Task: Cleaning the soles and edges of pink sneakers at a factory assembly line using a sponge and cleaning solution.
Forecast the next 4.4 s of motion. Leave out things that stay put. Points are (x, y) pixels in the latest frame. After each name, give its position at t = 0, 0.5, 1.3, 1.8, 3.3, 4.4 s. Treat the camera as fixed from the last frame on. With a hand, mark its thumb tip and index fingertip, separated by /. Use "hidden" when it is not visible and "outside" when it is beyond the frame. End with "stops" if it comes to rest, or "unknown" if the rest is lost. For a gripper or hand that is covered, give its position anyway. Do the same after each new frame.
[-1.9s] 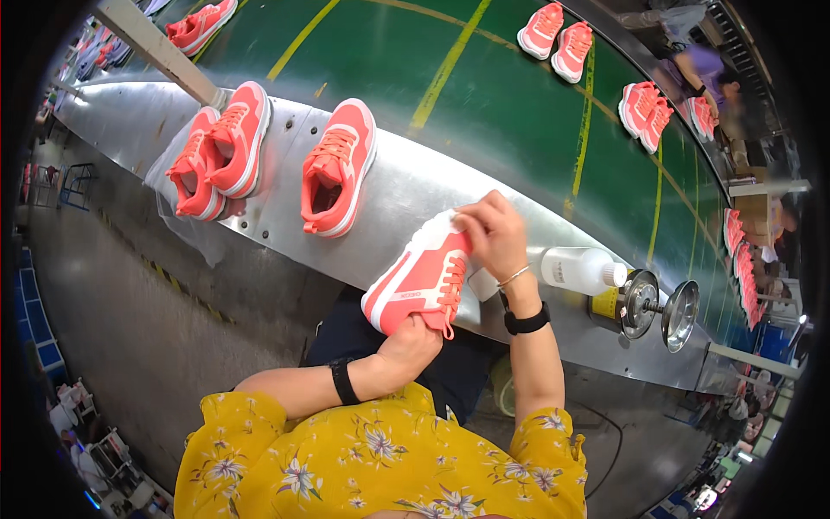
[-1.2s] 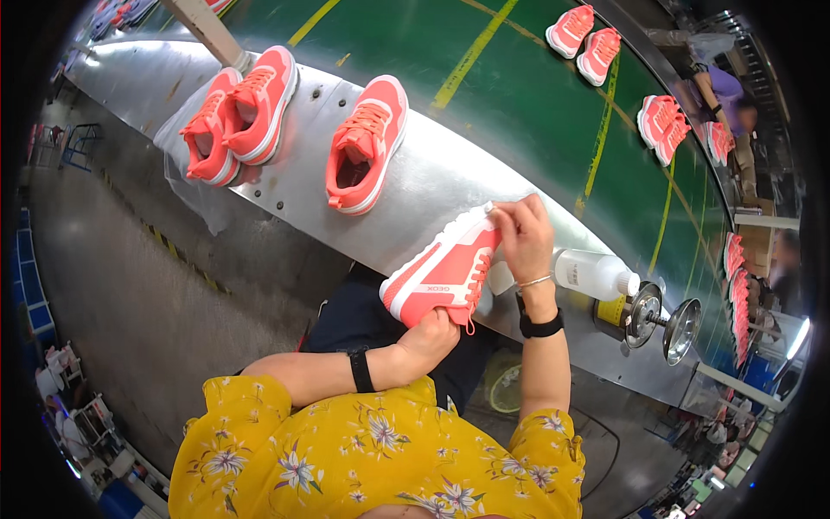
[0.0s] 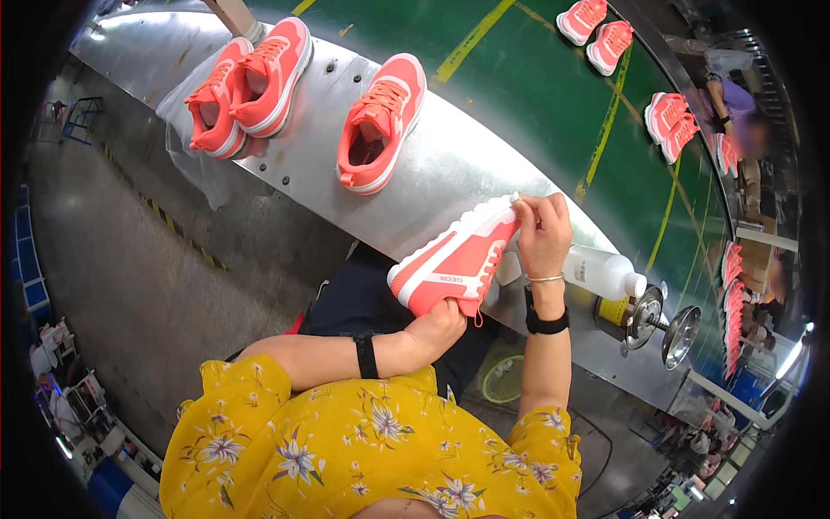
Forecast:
pink sneaker with white sole: (456, 261) (462, 248) (444, 266) (442, 263) (451, 250) (434, 203)
small white cleaning wad: (515, 199) (495, 212) (460, 236) (463, 231) (522, 213) (469, 177)
left hand: (441, 322)/(438, 314) (445, 314)/(456, 300) (440, 320)/(438, 315) (435, 325)/(433, 320) (430, 314)/(432, 307) (431, 262)/(412, 265)
right hand: (512, 206)/(514, 203) (421, 294)/(418, 287) (471, 249)/(469, 243) (481, 233)/(484, 230) (523, 216)/(520, 218) (474, 180)/(478, 176)

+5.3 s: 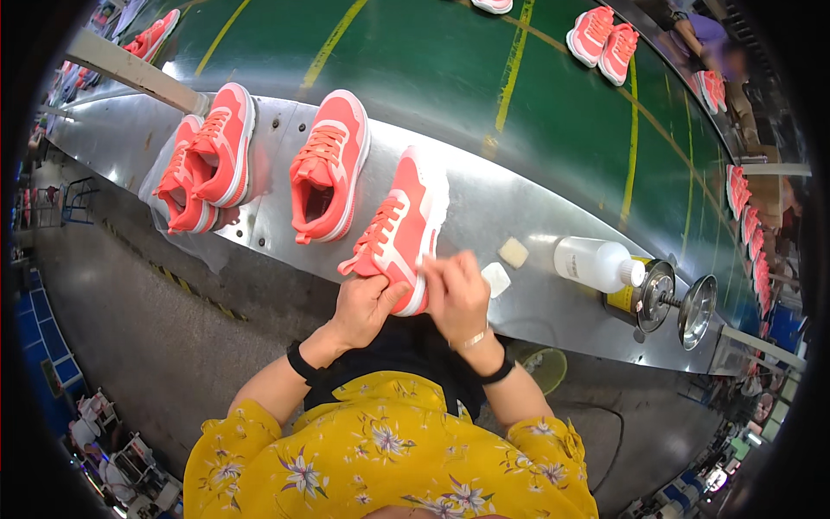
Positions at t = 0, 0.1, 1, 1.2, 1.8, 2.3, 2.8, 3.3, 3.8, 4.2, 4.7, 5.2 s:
pink sneaker with white sole: (402, 234) (402, 230) (399, 219) (396, 220) (404, 222) (395, 239) (228, 123) (281, 155) (287, 153) (295, 31) outside (310, 10)
pink sneaker with white sole: (328, 167) (328, 167) (328, 167) (328, 167) (328, 167) (328, 167) (328, 167) (328, 167) (350, 172) (351, 52) (354, 21) (352, 22)
small white cleaning wad: (421, 262) (424, 234) (424, 275) (414, 273) (442, 280) (439, 278) (437, 274) (433, 209) (393, 152) (428, 147) (416, 149) (412, 157)
left hand: (402, 286)/(396, 289) (405, 283)/(395, 291) (404, 248)/(407, 270) (382, 218)/(399, 234) (352, 201)/(391, 193) (340, 227)/(371, 220) (259, 189)/(243, 206) (335, 205)/(288, 212) (316, 199)/(301, 200) (309, 64)/(306, 66) (336, 1)/outside (565, 27)/outside
right hand: (429, 263)/(431, 257) (429, 246)/(433, 241) (430, 284)/(434, 275) (426, 282)/(424, 269) (442, 280)/(442, 281) (439, 283)/(439, 282) (437, 281)/(444, 275) (432, 216)/(440, 208) (397, 154)/(392, 153) (434, 144)/(428, 143) (420, 150)/(423, 147) (414, 160)/(417, 156)

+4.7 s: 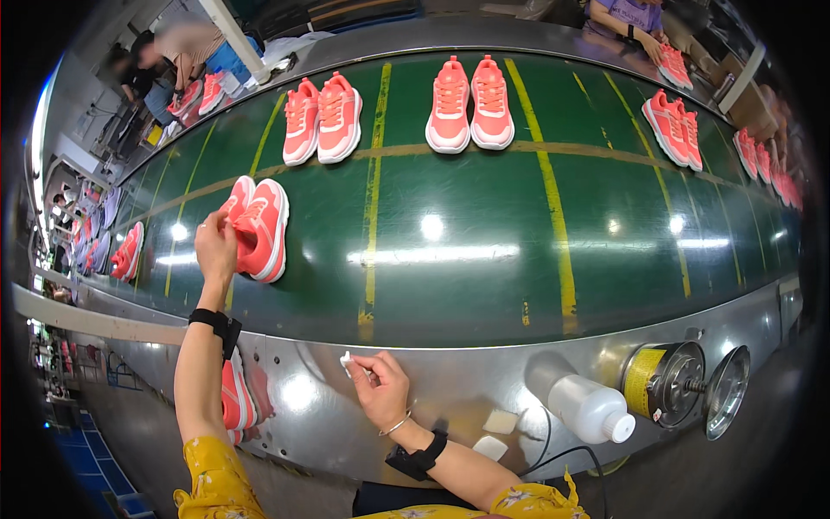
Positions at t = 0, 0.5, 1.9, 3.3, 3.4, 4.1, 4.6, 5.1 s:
pink sneaker with white sole: (233, 210) (218, 235) stops
pink sneaker with white sole: (449, 110) (449, 110) (341, 324) (405, 397) (418, 415) (458, 443) stops
pink sneaker with white sole: (492, 108) (492, 108) (289, 236) (349, 437) (356, 436) stops
small white cleaning wad: (346, 362) (347, 368) (403, 342) (579, 442) (616, 435) (672, 376) hidden hidden
white plastic bottle: (589, 410) (589, 410) (589, 410) (589, 410) (589, 410) (635, 399) (630, 405) (636, 381)
left hand: (237, 221)/(231, 216) (456, 118)/(428, 79) (267, 270)/(275, 260) (428, 446)/(414, 430) (441, 449)/(422, 437) (470, 475)/(454, 469) (482, 479)/(462, 469) (484, 479)/(464, 465)
right hand: (350, 362)/(353, 356) (350, 370)/(352, 365) (406, 348)/(404, 347) (581, 446)/(586, 444) (618, 438)/(623, 436) (675, 382)/(681, 373) (653, 397)/(675, 383) (673, 367)/(693, 352)

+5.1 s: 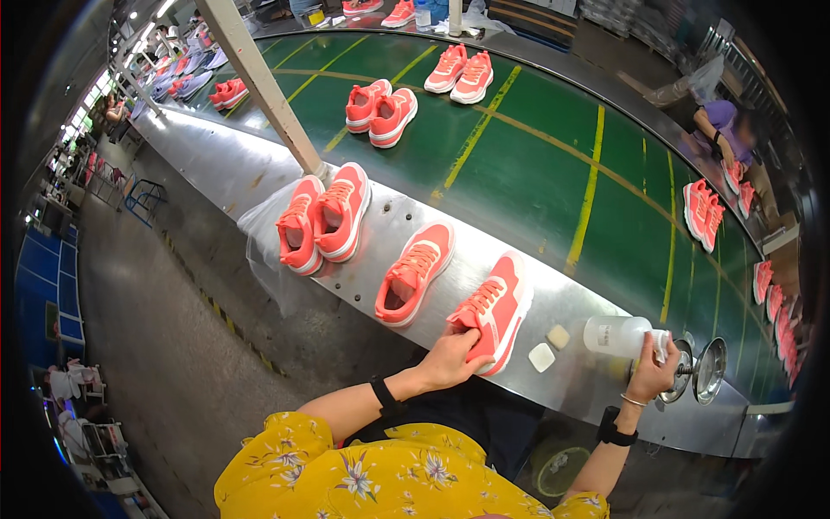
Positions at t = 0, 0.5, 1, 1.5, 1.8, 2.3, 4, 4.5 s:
pink sneaker with white sole: (494, 311) (497, 310) (498, 304) (498, 306) (501, 309) (485, 305) (492, 309) (486, 291)
small white cleaning wad: hidden hidden hidden hidden hidden (588, 304) (517, 313) (498, 324)
white plastic bottle: (622, 337) (654, 307) (638, 290) (626, 329) (635, 342) (633, 333) stops
left hand: (490, 360)/(478, 342) (495, 353)/(488, 330) (495, 350)/(484, 333) (494, 351)/(485, 332) (496, 354)/(484, 339) (478, 356)/(466, 341) (487, 359)/(478, 345) (485, 339)/(478, 325)
right hand: (652, 337)/(668, 335) (642, 334)/(634, 322) (648, 305)/(655, 306) (648, 321)/(675, 331) (656, 328)/(670, 329) (592, 310)/(594, 305) (520, 316)/(522, 309) (506, 326)/(508, 318)

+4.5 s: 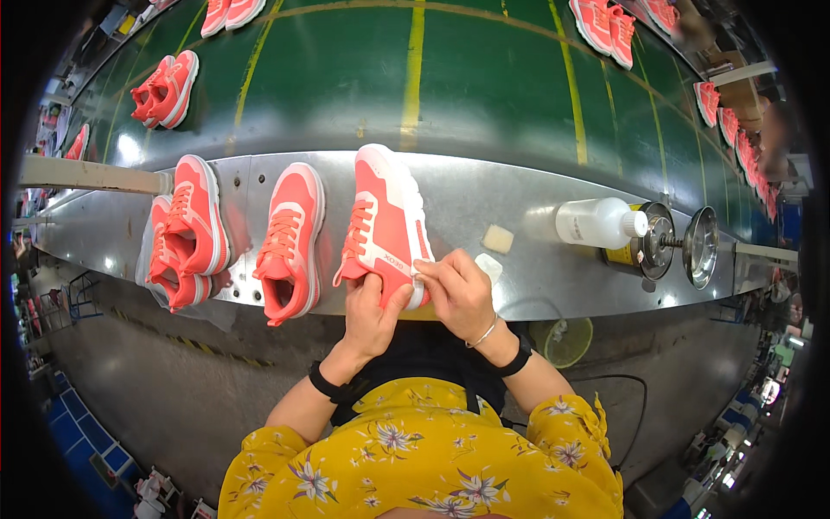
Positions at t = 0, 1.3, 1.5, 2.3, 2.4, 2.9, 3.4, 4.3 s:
pink sneaker with white sole: (386, 227) (378, 226) (380, 227) (370, 291) (373, 311) (384, 320) (400, 311) (402, 307)
small white cleaning wad: (415, 269) (418, 244) (421, 282) (455, 283) (448, 277) (387, 272) (396, 263) (438, 339)
left hand: (408, 289)/(394, 272) (398, 301)/(400, 286) (396, 300)/(399, 286) (341, 317)/(357, 280) (338, 299)/(355, 281) (358, 264)/(371, 269) (366, 257)/(382, 257) (367, 254)/(383, 254)
right hand: (426, 266)/(423, 257) (424, 256)/(427, 246) (428, 288)/(428, 278) (454, 289)/(459, 279) (450, 283)/(453, 272) (396, 280)/(394, 270) (403, 271)/(404, 263) (443, 342)/(444, 336)

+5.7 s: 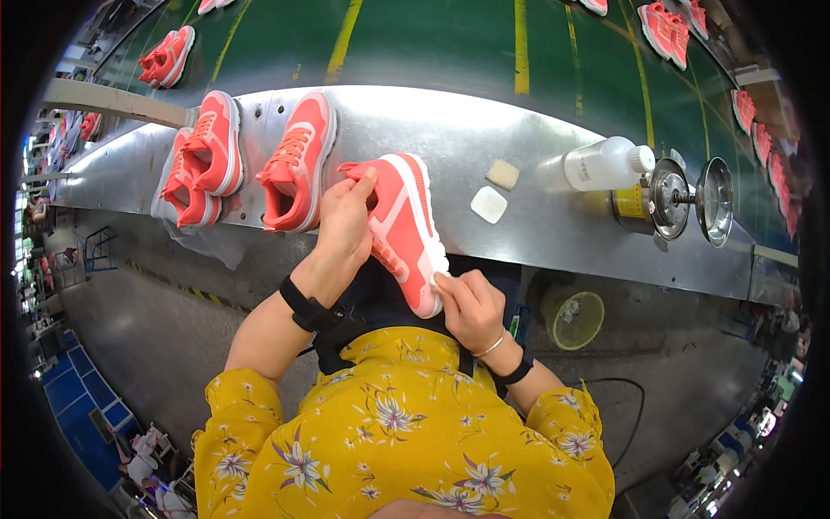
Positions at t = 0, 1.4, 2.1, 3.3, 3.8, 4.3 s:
pink sneaker with white sole: (403, 234) (410, 143) stops
pink sneaker with white sole: (297, 162) (307, 158) (314, 266) (331, 283) stops
small white cleaning wad: (436, 279) (430, 263) (363, 249) (321, 207) (327, 211) (332, 215)
left hand: (369, 169)/(382, 172) (325, 173)/(307, 119) (325, 278)/(300, 219) (346, 296)/(320, 239) stops
right hand: (441, 285)/(442, 276) (432, 265)/(432, 256) (374, 252)/(369, 241) (325, 196)/(326, 198) (337, 215)/(334, 208) (340, 223)/(339, 215)

